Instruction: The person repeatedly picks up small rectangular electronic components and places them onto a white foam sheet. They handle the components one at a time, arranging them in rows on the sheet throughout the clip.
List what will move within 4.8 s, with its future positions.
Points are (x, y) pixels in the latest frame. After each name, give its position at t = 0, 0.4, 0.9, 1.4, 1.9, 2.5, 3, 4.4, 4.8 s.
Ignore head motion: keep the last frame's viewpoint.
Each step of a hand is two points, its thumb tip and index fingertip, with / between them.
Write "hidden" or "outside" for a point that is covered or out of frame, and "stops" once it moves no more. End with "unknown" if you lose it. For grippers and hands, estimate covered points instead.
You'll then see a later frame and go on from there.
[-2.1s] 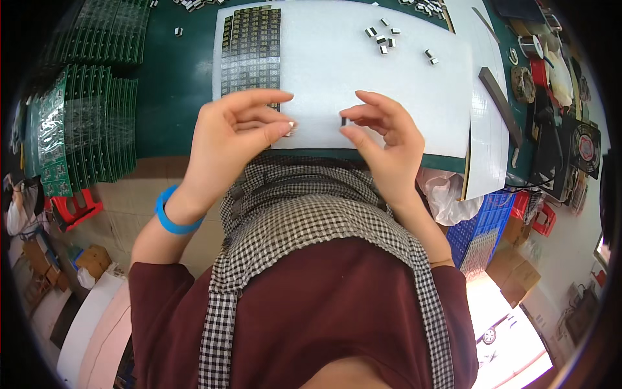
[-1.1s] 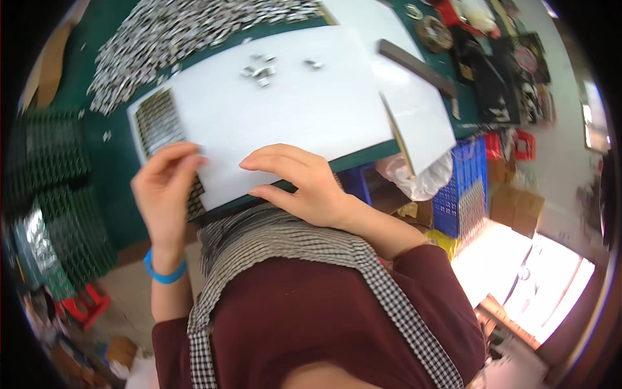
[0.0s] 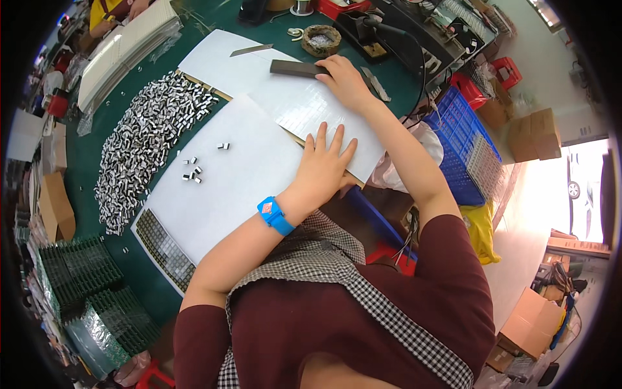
long dark foam bar: (309, 70) (293, 77) stops
white-backed black foam pad strip: hidden hidden hidden hidden (384, 142) (386, 142) (382, 143) (231, 208) (233, 212)
left hand: (348, 178)/(355, 141) (346, 177)/(352, 144) (378, 149)/(389, 131) (376, 146)/(386, 130) (380, 141)/(392, 125) unknown
right hand: (318, 77)/(319, 65) (342, 72)/(343, 62) (398, 131)/(388, 134) (399, 127)/(388, 133) (401, 130)/(384, 127) (400, 134)/(391, 140) (394, 131)/(380, 127) (216, 187)/(215, 203) (220, 195)/(217, 211)

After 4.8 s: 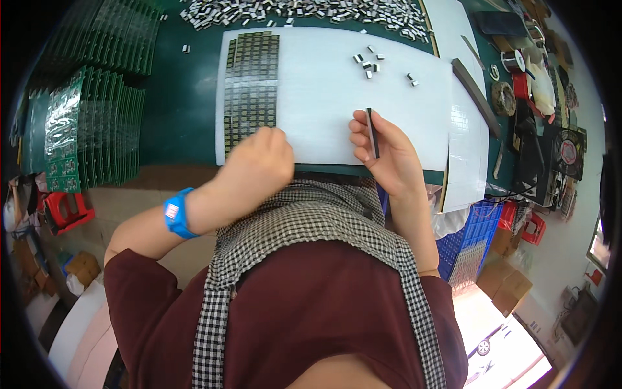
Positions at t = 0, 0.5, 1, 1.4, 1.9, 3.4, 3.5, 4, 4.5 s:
white-backed black foam pad strip: (372, 133) (363, 132) (356, 145) (356, 147) (356, 147) (359, 147) (352, 140) (353, 133) (345, 150)
left hand: (265, 164)/(271, 157) (319, 140)/(326, 130) (320, 130)/(329, 126) (325, 133)/(330, 130) (326, 132)/(330, 132) (270, 128)/(283, 99) (261, 149)/(270, 128) (264, 150)/(268, 145) (313, 138)/(323, 137)
right hand: (380, 111)/(353, 116) (373, 118)/(349, 114) (345, 148)/(347, 132) (347, 151)/(347, 132) (345, 151)/(347, 132) (360, 140)/(347, 133) (354, 138)/(341, 130) (353, 135)/(341, 126) (334, 153)/(341, 138)

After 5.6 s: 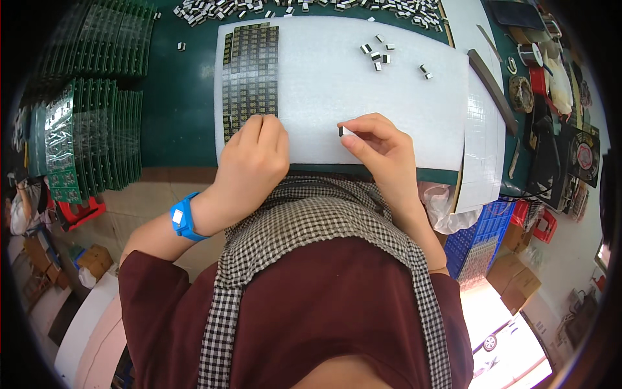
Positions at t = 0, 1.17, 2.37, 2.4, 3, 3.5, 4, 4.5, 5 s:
white-backed black foam pad strip: (349, 134) (347, 147) (349, 145) (349, 145) (344, 139) (348, 134) (347, 142) (350, 147) (354, 138)
small rectangular circuit chip: hidden hidden hidden hidden hidden hidden (330, 138) (320, 118) hidden
left hand: (267, 145)/(274, 123) (327, 142)/(331, 136) (316, 136)/(326, 129) (317, 137)/(327, 129) (262, 133)/(272, 110) (281, 128)/(284, 110) (321, 132)/(328, 129) (313, 134)/(322, 110) (268, 125)/(275, 111)
right hand: (343, 139)/(343, 126) (338, 150)/(345, 140) (340, 148)/(345, 134) (340, 148)/(345, 134) (345, 140)/(342, 130) (346, 139)/(348, 129) (337, 148)/(344, 135) (349, 150)/(343, 137) (356, 131)/(346, 124)

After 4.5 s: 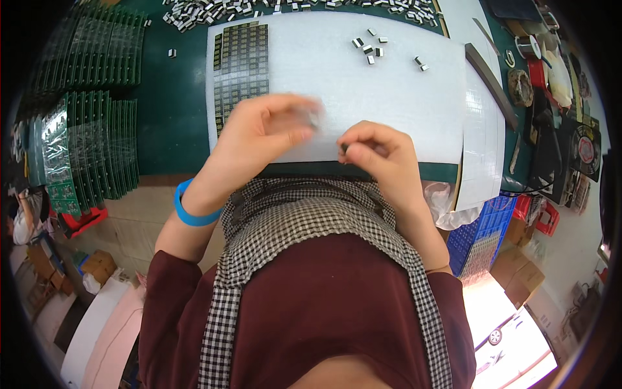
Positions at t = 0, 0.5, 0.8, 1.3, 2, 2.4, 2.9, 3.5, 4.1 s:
white-backed black foam pad strip: (345, 149) (350, 140) (344, 135) (344, 131) (345, 127) (336, 134) (341, 132) (345, 129) (333, 134)
small rectangular circuit chip: hidden hidden (310, 130) (324, 140) hidden hidden hidden hidden hidden
left hand: (308, 137)/(315, 112) (264, 128)/(270, 114) (303, 126)/(311, 116) (320, 143)/(325, 134) (257, 115)/(268, 102) (302, 124)/(309, 117) (316, 146)/(323, 135) (258, 105)/(264, 97) (313, 131)/(319, 122)
right hand: (344, 152)/(338, 139) (352, 133)/(341, 125) (341, 142)/(344, 126) (334, 153)/(332, 138) (346, 133)/(343, 124) (334, 142)/(338, 125) (329, 150)/(331, 140) (347, 133)/(344, 124) (333, 141)/(337, 127)

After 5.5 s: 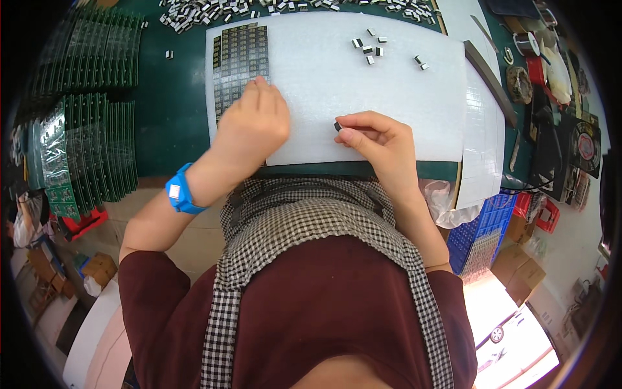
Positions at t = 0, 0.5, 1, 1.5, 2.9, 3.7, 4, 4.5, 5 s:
small rectangular circuit chip: hidden (324, 129) (323, 139) (306, 29) stops
left hand: (261, 102)/(267, 87) (314, 123)/(323, 114) (320, 142)/(328, 120) (258, 101)/(265, 80) (257, 90)/(270, 62) (323, 115)/(329, 96) (335, 123)/(342, 104) (267, 49)/(277, 26) (461, 182)/(485, 182)
right hand: (343, 136)/(338, 122) (337, 135)/(340, 108) (332, 146)/(325, 124) (343, 129)/(340, 117) (342, 128)/(344, 101) (338, 125)/(360, 92) (341, 133)/(371, 93) (365, 147)/(379, 128) (477, 203)/(469, 190)

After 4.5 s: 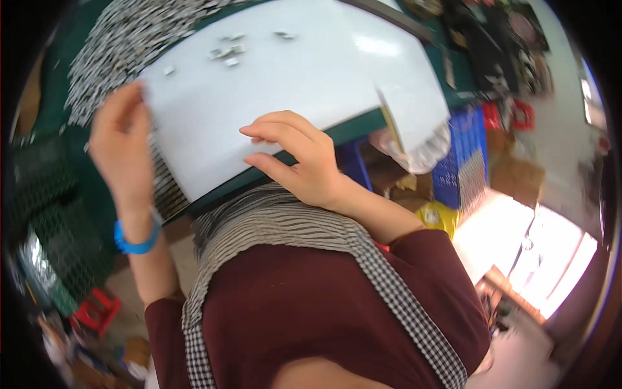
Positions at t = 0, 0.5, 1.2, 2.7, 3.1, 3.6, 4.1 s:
white-backed black foam pad strip: hidden hidden (408, 141) (406, 142) (438, 156) (281, 118) (268, 104)
left hand: (144, 110)/(142, 86) (401, 128)/(427, 115) (407, 133)/(428, 125) (406, 133)/(425, 126) (384, 116)/(398, 86) (140, 47)/(139, 15) (130, 121)/(122, 102)
right hand: (258, 148)/(256, 126) (433, 140)/(419, 131) (431, 140)/(421, 120) (431, 140)/(422, 124) (451, 138)/(442, 137) (278, 73)/(256, 96) (265, 64)/(245, 85)

